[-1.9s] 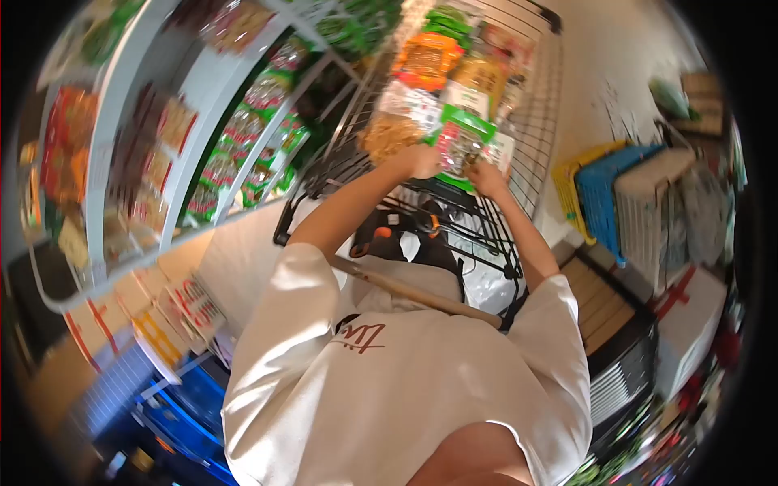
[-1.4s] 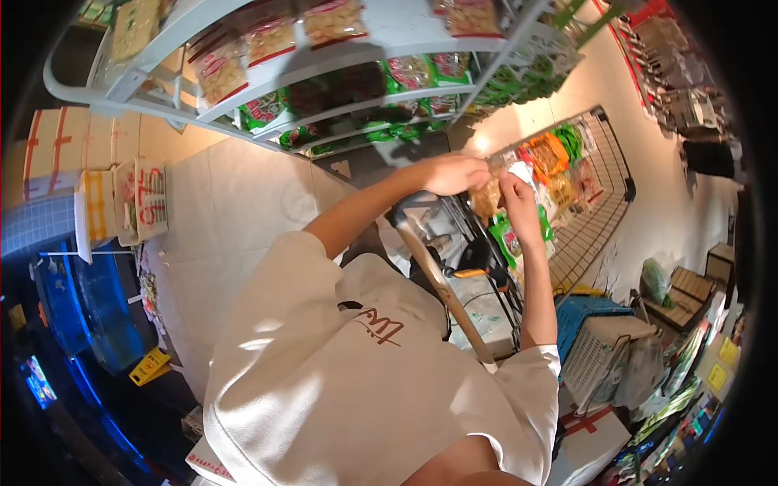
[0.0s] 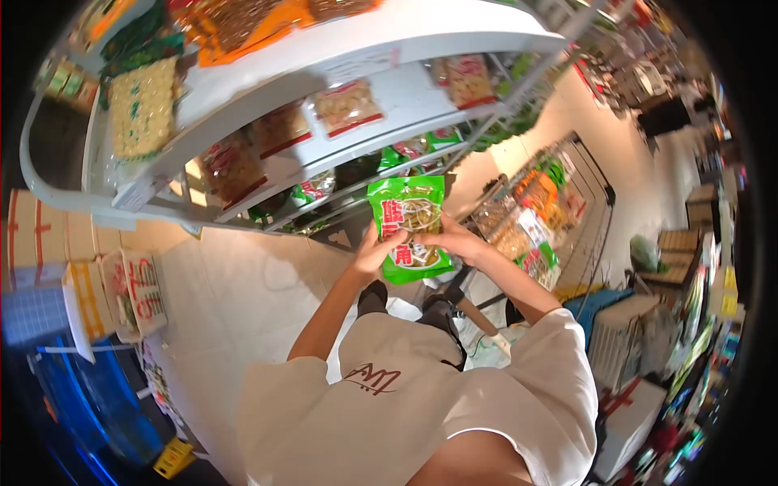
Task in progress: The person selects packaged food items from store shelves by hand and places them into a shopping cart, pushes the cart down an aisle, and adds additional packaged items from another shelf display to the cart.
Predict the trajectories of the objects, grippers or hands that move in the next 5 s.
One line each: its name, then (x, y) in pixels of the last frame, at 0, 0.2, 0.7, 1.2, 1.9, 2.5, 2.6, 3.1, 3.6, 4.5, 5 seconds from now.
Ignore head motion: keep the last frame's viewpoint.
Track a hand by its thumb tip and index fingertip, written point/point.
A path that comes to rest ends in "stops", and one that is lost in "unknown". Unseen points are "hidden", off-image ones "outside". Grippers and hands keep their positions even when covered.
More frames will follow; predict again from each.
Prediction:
green pickled bean packet: (410, 227) (491, 262) (589, 323) (618, 336) (599, 330) (617, 327) (615, 330) (594, 320) (552, 277) (537, 264) (537, 264)
left hand: (404, 232)/(396, 214) (481, 265)/(474, 234) (583, 320)/(587, 296) (591, 372)/(604, 340) (593, 337)/(592, 320) (600, 345)/(606, 314) (596, 357)/(603, 339) (577, 314)/(579, 291) (545, 278)/(544, 263) (444, 221)/(441, 228) (325, 192)/(311, 184)
right hand: (417, 239)/(416, 212) (497, 271)/(496, 242) (586, 326)/(587, 305) (604, 336)/(609, 320) (592, 344)/(603, 324) (590, 355)/(606, 324) (598, 340)/(593, 319) (590, 323)/(586, 315) (554, 280)/(556, 275) (537, 240)/(533, 251) (356, 181)/(363, 170)

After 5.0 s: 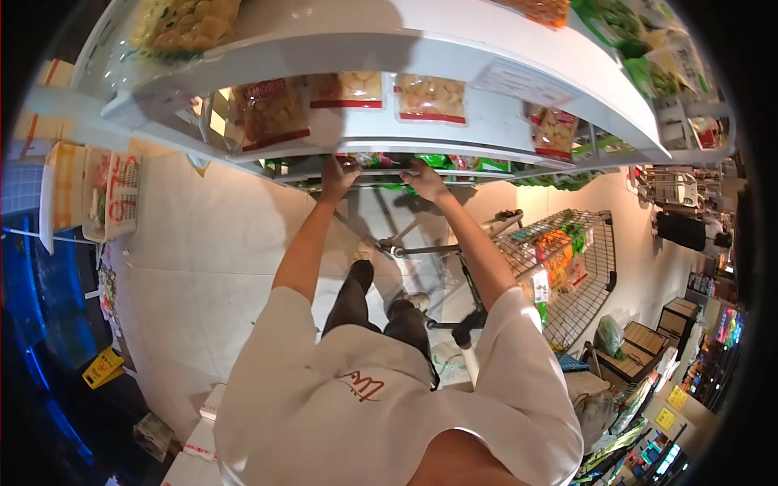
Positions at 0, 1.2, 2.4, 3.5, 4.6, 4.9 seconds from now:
green pickled bean packet: (382, 164) (508, 286) (565, 409) (583, 406) (566, 413) (558, 413)
left hand: (361, 168)/(349, 152) (482, 298)/(492, 270) (561, 412)/(564, 402) (579, 394)/(574, 390) (564, 403)/(559, 402) (569, 406)/(569, 385)
right hand: (400, 172)/(410, 162) (531, 304)/(519, 288) (561, 422)/(568, 405) (564, 441)/(569, 436) (554, 440)/(566, 430) (559, 421)/(560, 408)

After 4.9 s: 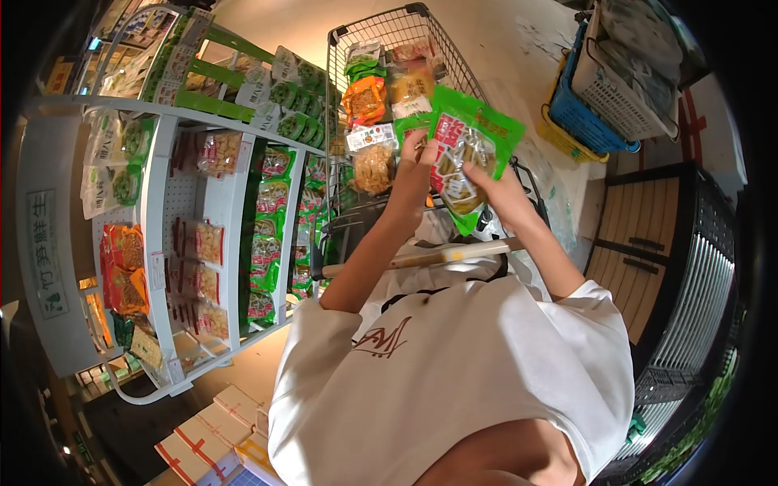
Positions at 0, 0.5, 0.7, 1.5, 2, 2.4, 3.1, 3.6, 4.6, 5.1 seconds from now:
green pickled bean packet: (468, 156) (435, 125) (425, 145) (410, 146) stops
green pickled bean packet: hidden hidden hidden hidden hidden (289, 199) (277, 219) (238, 240) (378, 205) (390, 158)
left hand: (440, 144)/(426, 133) (422, 121)/(417, 122) (408, 150)/(402, 148) (303, 196)/(309, 198) (280, 222)/(282, 221) (281, 204)/(282, 206) (267, 225)/(271, 220) (237, 257)/(230, 240) (352, 228)/(346, 211) (383, 252)/(336, 210)
right hand: (465, 165)/(463, 150) (445, 108)/(443, 105) (442, 139)/(443, 140) (362, 141)/(368, 151) (269, 189)/(279, 192) (273, 195)/(277, 181) (273, 222)/(284, 213) (232, 254)/(239, 234) (385, 232)/(380, 194) (389, 199)/(389, 165)

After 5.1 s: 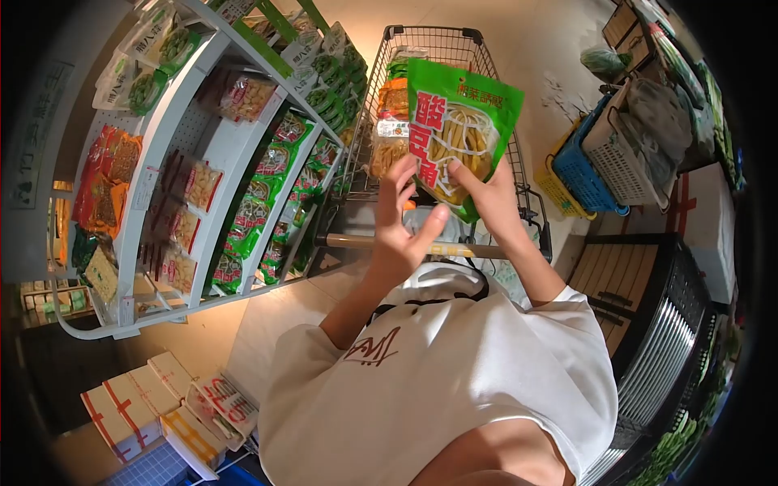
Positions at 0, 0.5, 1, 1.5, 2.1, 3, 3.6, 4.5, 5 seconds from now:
green pickled bean packet: (457, 136) (414, 161) (414, 164) (489, 164) (454, 149) (433, 149) stops
green pickled bean packet: hidden hidden hidden hidden hidden hidden (258, 211) (254, 227) (309, 189)
left hand: (441, 210)/(407, 158) (419, 180)/(418, 155) (416, 182)/(415, 157) (475, 218)/(462, 161) (447, 151)/(439, 148) (283, 222)/(292, 228) (261, 221)/(257, 222) (253, 233)/(255, 224) (297, 207)/(292, 167)
right hand: (453, 167)/(457, 140) (460, 186)/(465, 154) (451, 192)/(454, 167) (484, 176)/(481, 161) (461, 147)/(462, 148) (371, 138)/(384, 152) (255, 193)/(269, 191) (250, 229)/(257, 224) (318, 202)/(330, 187)

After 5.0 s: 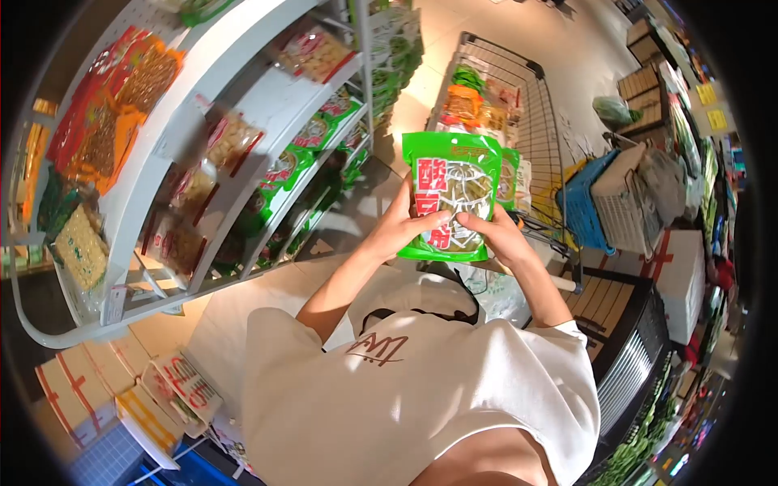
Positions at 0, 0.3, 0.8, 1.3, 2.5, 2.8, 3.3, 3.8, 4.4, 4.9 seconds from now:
green pickled bean packet: (450, 197) (527, 213) (546, 222) (551, 223) (553, 204) (579, 203) (579, 225) (544, 180) (521, 175) (521, 175)
left hand: (447, 216)/(433, 165) (531, 227)/(523, 185) (553, 230)/(548, 196) (548, 223)/(534, 195) (563, 215)/(560, 196) (586, 238)/(580, 188) (574, 227)/(563, 193) (543, 189)/(538, 164) (510, 163)/(497, 169) (464, 190)/(438, 171)
right hand: (462, 215)/(458, 198) (536, 235)/(536, 203) (565, 239)/(557, 210) (563, 236)/(556, 217) (581, 221)/(594, 198) (574, 241)/(589, 202) (600, 228)/(583, 215) (555, 186)/(552, 178) (561, 197)/(558, 206) (577, 253)/(576, 257)

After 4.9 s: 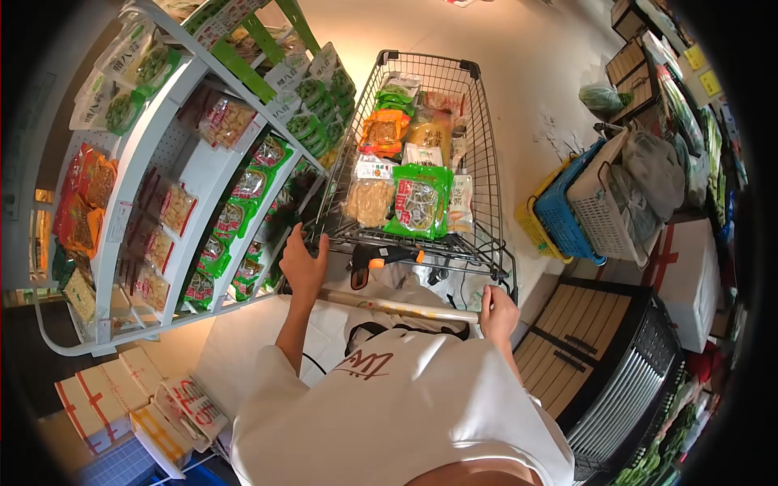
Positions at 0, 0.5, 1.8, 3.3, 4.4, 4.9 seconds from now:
wire shopping cart: (419, 164) (430, 130) (414, 1) outside outside outside
left hand: (326, 238)/(301, 223) (372, 209)/(358, 187) (426, 23)/(420, 26) outside outside outside
right hand: (489, 289)/(489, 294) (537, 217)/(533, 223) (508, 11)/(512, 20) outside outside outside

